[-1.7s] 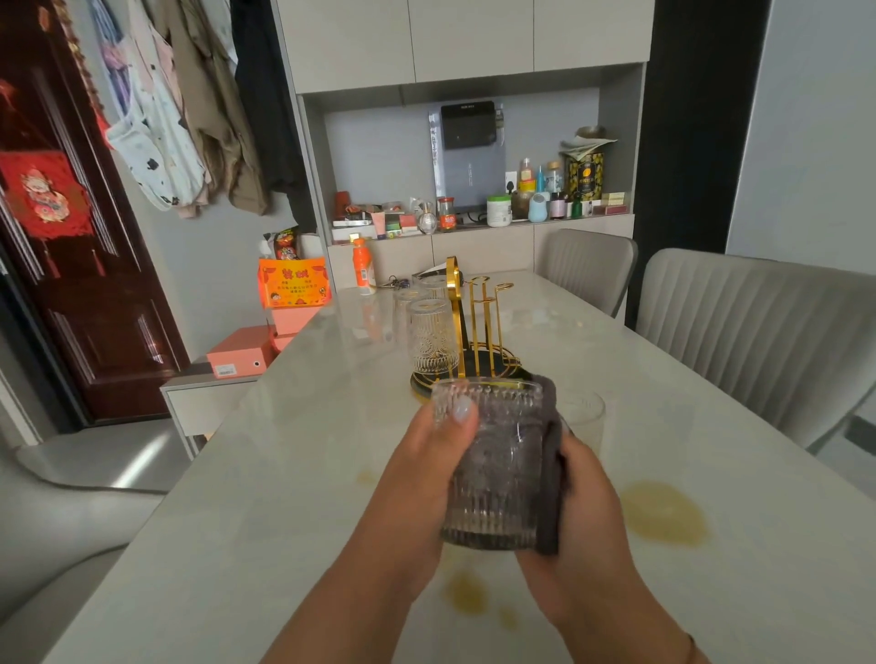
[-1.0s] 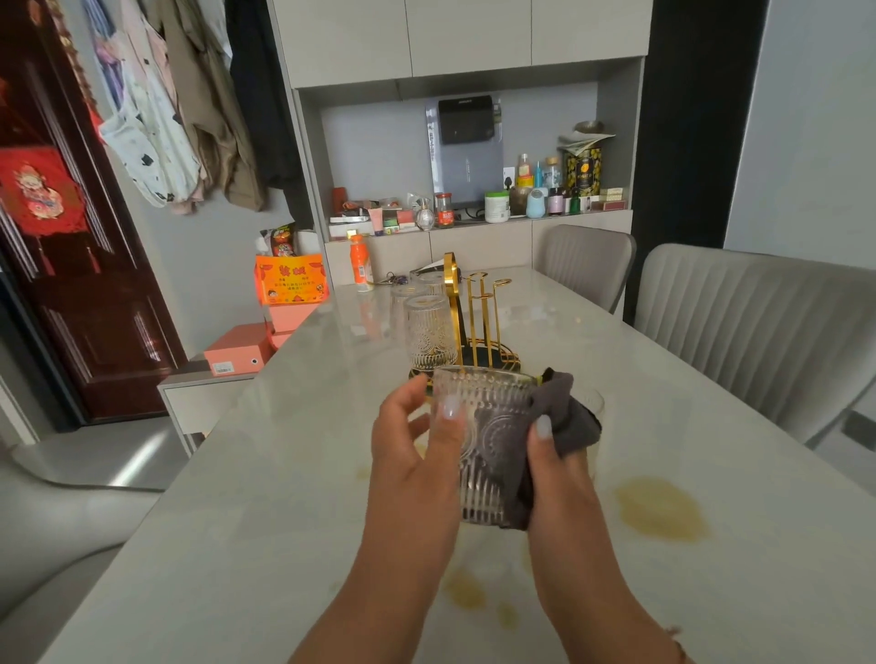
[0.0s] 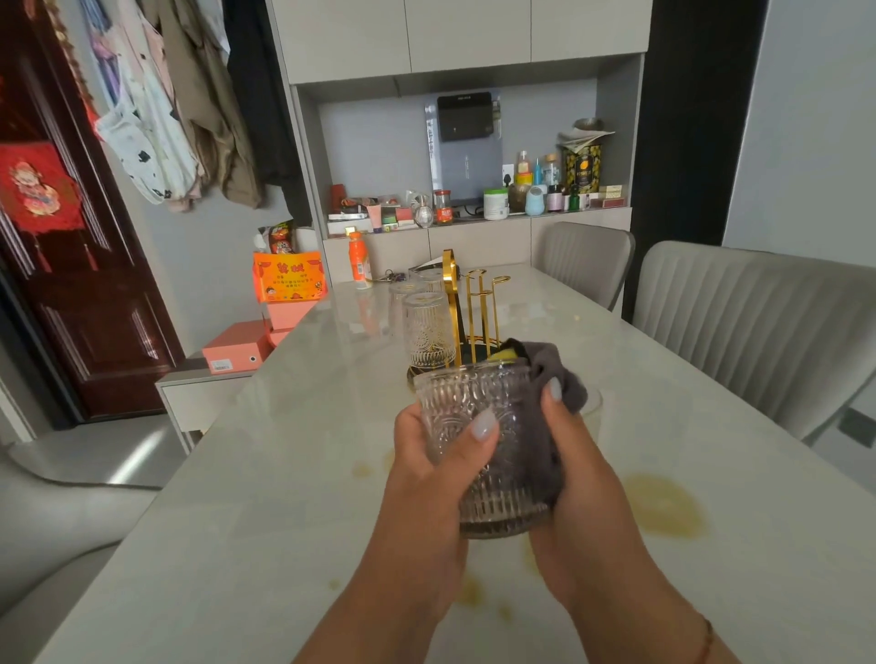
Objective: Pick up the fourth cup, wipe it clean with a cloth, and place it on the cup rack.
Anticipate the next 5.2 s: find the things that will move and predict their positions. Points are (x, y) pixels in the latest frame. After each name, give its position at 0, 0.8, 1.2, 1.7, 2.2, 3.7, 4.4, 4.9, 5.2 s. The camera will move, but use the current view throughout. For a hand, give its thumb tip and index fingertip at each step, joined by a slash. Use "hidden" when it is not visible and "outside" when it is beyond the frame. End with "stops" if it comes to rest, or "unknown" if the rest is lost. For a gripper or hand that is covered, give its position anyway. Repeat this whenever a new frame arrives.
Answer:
clear embossed glass cup: (485, 449) (488, 440) (479, 427) (461, 469) (475, 494) (479, 451) (476, 461) (478, 447) (486, 465)
gray cloth with black and yellow trim: (547, 404) (553, 426) (554, 399) (590, 358) (488, 446) (473, 457) (479, 469) (471, 454) (513, 481)
left hand: (507, 435)/(478, 392) (488, 392)/(496, 378) (516, 399)/(482, 389) (493, 488)/(480, 434) (519, 534)/(514, 462) (474, 421)/(482, 434) (452, 427)/(464, 431) (433, 412)/(469, 452) (469, 483)/(462, 421)
right hand: (538, 384)/(490, 371) (538, 389)/(501, 371) (536, 393)/(539, 359) (594, 305)/(592, 297) (494, 576)/(500, 518) (511, 556)/(449, 468) (497, 568)/(441, 459) (505, 617)/(430, 462) (520, 512)/(450, 481)

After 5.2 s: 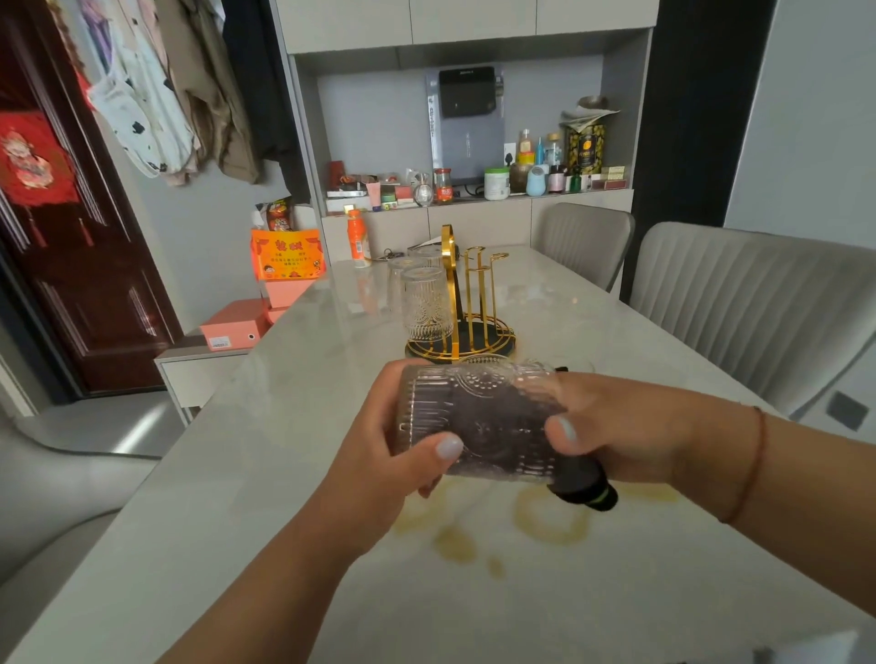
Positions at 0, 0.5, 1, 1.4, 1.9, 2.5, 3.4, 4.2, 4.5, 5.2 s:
clear embossed glass cup: (479, 422) (477, 424) (479, 409) (508, 427) (509, 421) (485, 408) (503, 424) (495, 410) (501, 408) (494, 432)
gray cloth with black and yellow trim: (504, 434) (487, 432) (482, 410) (522, 435) (520, 419) (500, 410) (503, 406) (517, 384) (504, 372) (497, 386)
left hand: (462, 438)/(458, 384) (468, 450)/(455, 389) (469, 409)/(464, 379) (506, 490)/(478, 382) (499, 475)/(475, 374) (484, 461)/(452, 380) (576, 485)/(507, 396) (512, 447)/(555, 408) (559, 454)/(517, 383) (545, 469)/(532, 388)
right hand: (509, 456)/(444, 437) (494, 536)/(429, 445) (496, 536)/(445, 422) (511, 463)/(475, 425) (499, 450)/(486, 410) (525, 335)/(495, 404) (462, 325)/(516, 365) (477, 301)/(511, 342) (463, 298)/(513, 339) (463, 327)/(514, 358)

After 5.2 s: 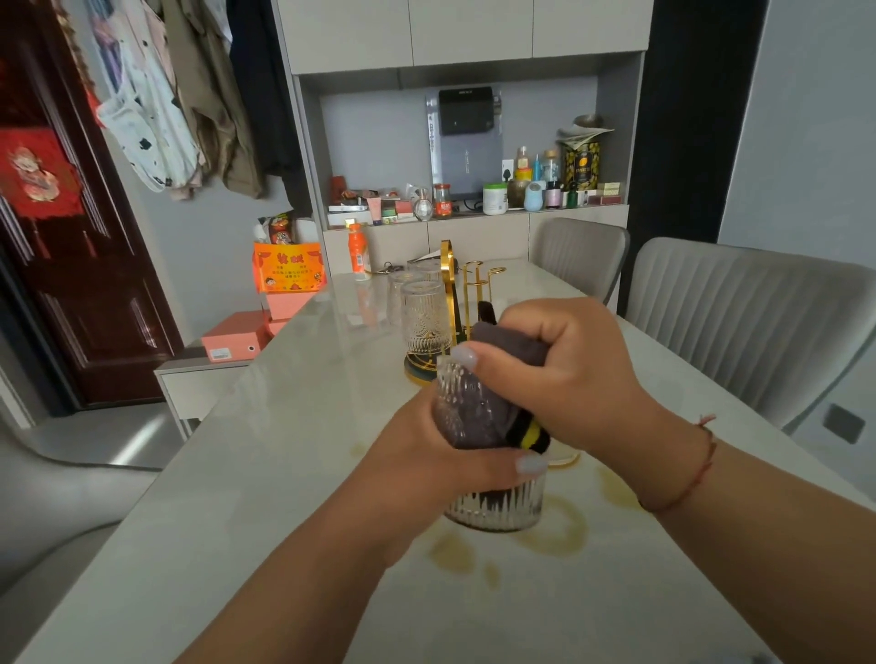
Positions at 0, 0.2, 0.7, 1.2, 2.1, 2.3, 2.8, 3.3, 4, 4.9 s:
clear embossed glass cup: (490, 441) (492, 466) (424, 390) (457, 398) (438, 394) (462, 391) (457, 422) (516, 397) (519, 223) (476, 235)
gray cloth with black and yellow trim: (493, 397) (517, 401) (556, 415) (539, 440) (536, 456) (510, 496) (571, 368) (566, 366) (575, 283) (560, 319)
left hand: (538, 477)/(526, 399) (526, 495)/(544, 421) (462, 404)/(449, 351) (520, 448)/(468, 372) (501, 439)/(446, 355) (529, 459)/(468, 354) (498, 460)/(449, 373) (494, 415)/(517, 399) (508, 204)/(483, 195) (496, 224)/(473, 198)
right hand: (460, 341)/(509, 370) (498, 324)/(510, 367) (624, 368)/(602, 365) (583, 413)/(507, 379) (576, 410)/(506, 388) (538, 415)/(478, 393) (622, 339)/(559, 323) (585, 344)/(565, 365) (624, 205)/(584, 226) (579, 264)/(561, 283)

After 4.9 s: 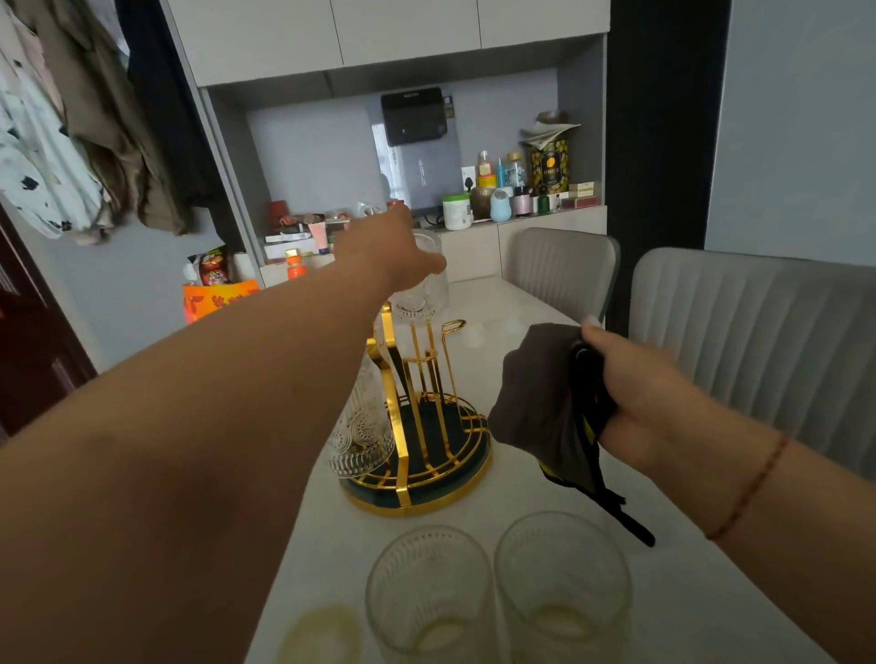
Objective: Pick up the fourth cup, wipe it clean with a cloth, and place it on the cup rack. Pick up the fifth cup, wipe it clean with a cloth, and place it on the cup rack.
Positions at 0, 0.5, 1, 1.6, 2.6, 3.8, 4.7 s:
clear embossed glass cup: (418, 278) (428, 308) (424, 298) (420, 334) (420, 359) stops
clear embossed glass cup: (431, 602) (431, 602) (431, 602) (431, 602) (431, 602) (435, 576) (329, 630)
gray cloth with black and yellow trim: (554, 408) (542, 412) (544, 417) (542, 417) (582, 401) outside hidden
left hand: (445, 259)/(410, 224) (452, 297)/(413, 287) (445, 271)/(408, 254) (436, 329)/(434, 296) (435, 265)/(409, 263) (478, 656)/(390, 578) outside
right hand: (576, 320)/(549, 347) (564, 333)/(545, 356) (563, 336)/(548, 359) (563, 339)/(546, 361) (627, 297)/(591, 323) outside unknown

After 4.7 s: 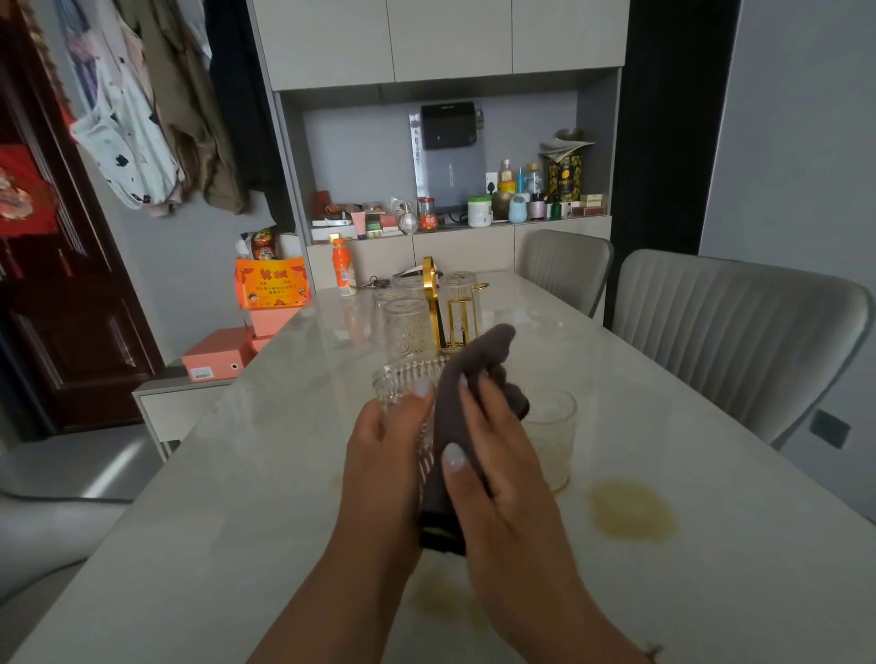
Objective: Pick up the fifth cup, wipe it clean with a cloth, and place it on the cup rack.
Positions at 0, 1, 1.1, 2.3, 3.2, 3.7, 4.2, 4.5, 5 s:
clear embossed glass cup: (415, 418) (466, 436) (455, 446) (462, 450) (443, 436) (424, 466) (438, 486) (460, 518) (449, 438)
gray cloth with black and yellow trim: (465, 418) (512, 445) (500, 448) (517, 432) (503, 463) (476, 396) (459, 455) (462, 549) (457, 467)
left hand: (436, 381)/(447, 391) (421, 375)/(441, 371) (456, 390)/(439, 372) (501, 466)/(459, 391) (489, 441)/(461, 391) (458, 506)/(449, 433) (460, 532)/(471, 454) (478, 549)/(500, 487) (392, 402)/(469, 479)
right hand: (441, 447)/(448, 370) (502, 417)/(497, 381) (491, 420)/(498, 384) (546, 399)/(504, 361) (503, 393)/(457, 391) (451, 331)/(468, 334) (488, 486)/(440, 410) (489, 636)/(417, 533) (464, 526)/(427, 472)

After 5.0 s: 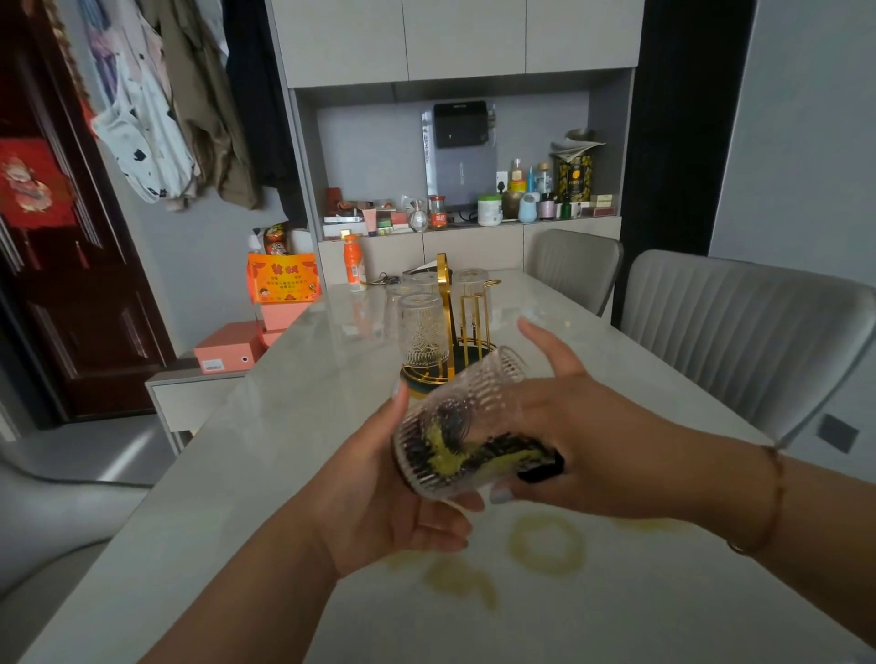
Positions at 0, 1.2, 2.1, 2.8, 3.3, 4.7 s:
clear embossed glass cup: (463, 427) (480, 437) (479, 435) (507, 456) (484, 445) (501, 426)
gray cloth with black and yellow trim: (476, 449) (489, 433) (477, 455) (513, 459) (550, 440) (525, 391)
left hand: (416, 386)/(486, 462) (485, 464)/(456, 394) (472, 392)/(473, 425) (531, 550)/(494, 376) (485, 511)/(455, 410) (533, 474)/(544, 435)
right hand: (483, 503)/(447, 453) (502, 510)/(433, 432) (521, 500)/(453, 441) (532, 507)/(480, 458) (538, 459)/(502, 424) (478, 333)/(493, 353)

